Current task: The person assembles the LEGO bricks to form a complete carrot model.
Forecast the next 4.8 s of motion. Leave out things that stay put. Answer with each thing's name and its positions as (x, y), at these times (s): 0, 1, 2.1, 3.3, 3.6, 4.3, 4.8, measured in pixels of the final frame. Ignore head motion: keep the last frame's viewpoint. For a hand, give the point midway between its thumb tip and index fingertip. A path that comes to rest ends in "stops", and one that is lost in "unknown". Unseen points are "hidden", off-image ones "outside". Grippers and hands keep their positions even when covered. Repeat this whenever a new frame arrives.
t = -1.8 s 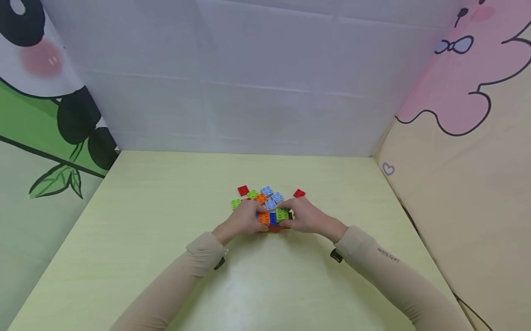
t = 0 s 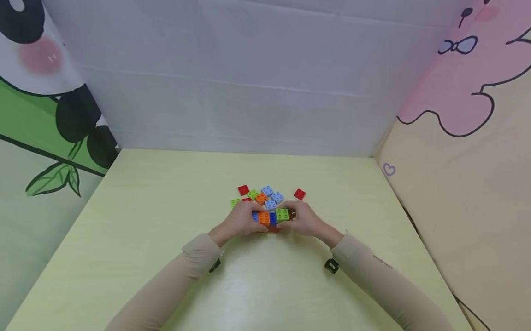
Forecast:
orange square LEGO brick: (261, 198) (261, 198) (261, 198) (256, 199) (256, 201) (255, 208) (256, 213)
left hand: (261, 221) (259, 198) (257, 199) (253, 197) (251, 201) (252, 208) (252, 213)

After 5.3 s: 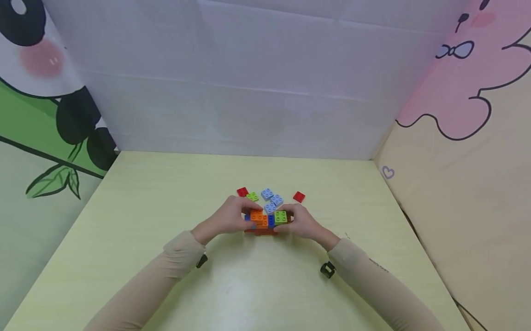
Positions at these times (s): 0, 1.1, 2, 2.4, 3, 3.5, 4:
right hand: (267, 221) (266, 221) (267, 220) (267, 221) (266, 221) (271, 208) (267, 204)

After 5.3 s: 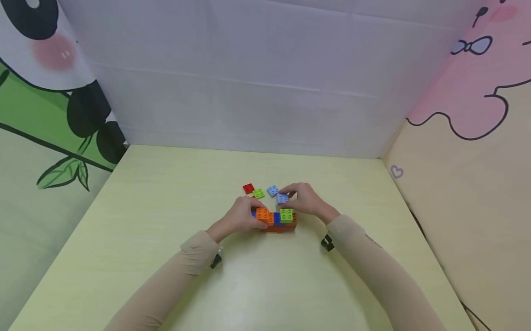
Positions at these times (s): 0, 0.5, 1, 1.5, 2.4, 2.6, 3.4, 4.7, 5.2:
light blue square LEGO brick: (282, 199) (280, 198) (278, 200) (275, 209) (273, 213) stops
right hand: (272, 199) (270, 199) (267, 202) (264, 209) (262, 214) stops

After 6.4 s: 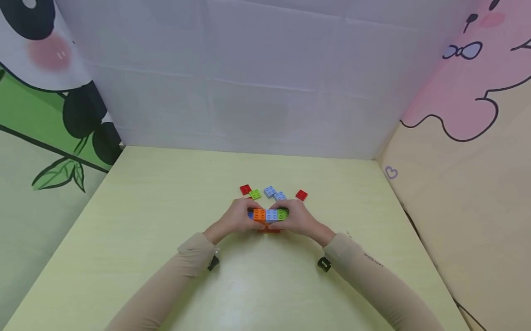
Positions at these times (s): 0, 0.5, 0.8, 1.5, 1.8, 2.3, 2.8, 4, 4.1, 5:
light blue square LEGO brick: (280, 196) (280, 196) (280, 196) (278, 198) (280, 201) (283, 197) (281, 198) (281, 204) (281, 205) (279, 212)
right hand: (262, 218) (265, 205) (271, 193) (269, 199) (270, 201) (273, 197) (270, 200) (270, 205) (269, 206) (268, 213)

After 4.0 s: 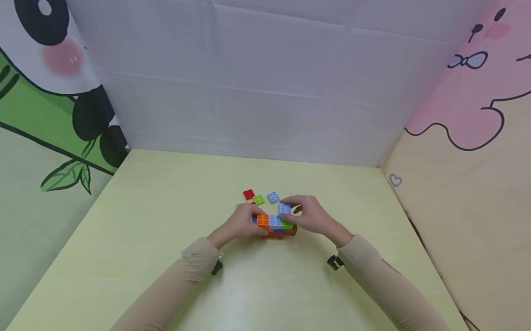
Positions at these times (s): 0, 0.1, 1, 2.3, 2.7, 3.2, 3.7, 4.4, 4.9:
left hand: (261, 225) (261, 225) (261, 226) (261, 226) (261, 226) (261, 225) (262, 225) (264, 213) (263, 194)
right hand: (273, 210) (273, 211) (271, 218) stops

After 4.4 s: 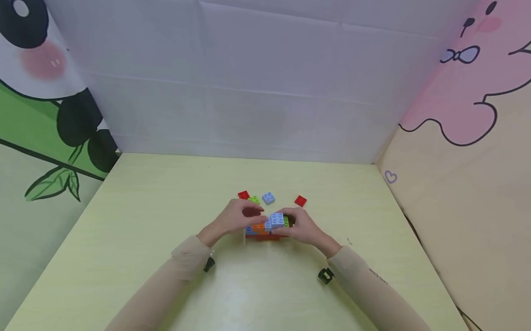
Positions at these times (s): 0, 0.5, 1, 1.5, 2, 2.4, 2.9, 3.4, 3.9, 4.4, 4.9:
light blue square LEGO brick: (268, 198) (268, 198) (268, 198) (270, 197) (266, 195) (260, 194) (254, 195) (255, 197) (256, 199) (258, 204) (261, 213)
left hand: (258, 215) (258, 195) (263, 196) (265, 200) (262, 195) (256, 193) (251, 195) (252, 196) (253, 199) (255, 205) (258, 214)

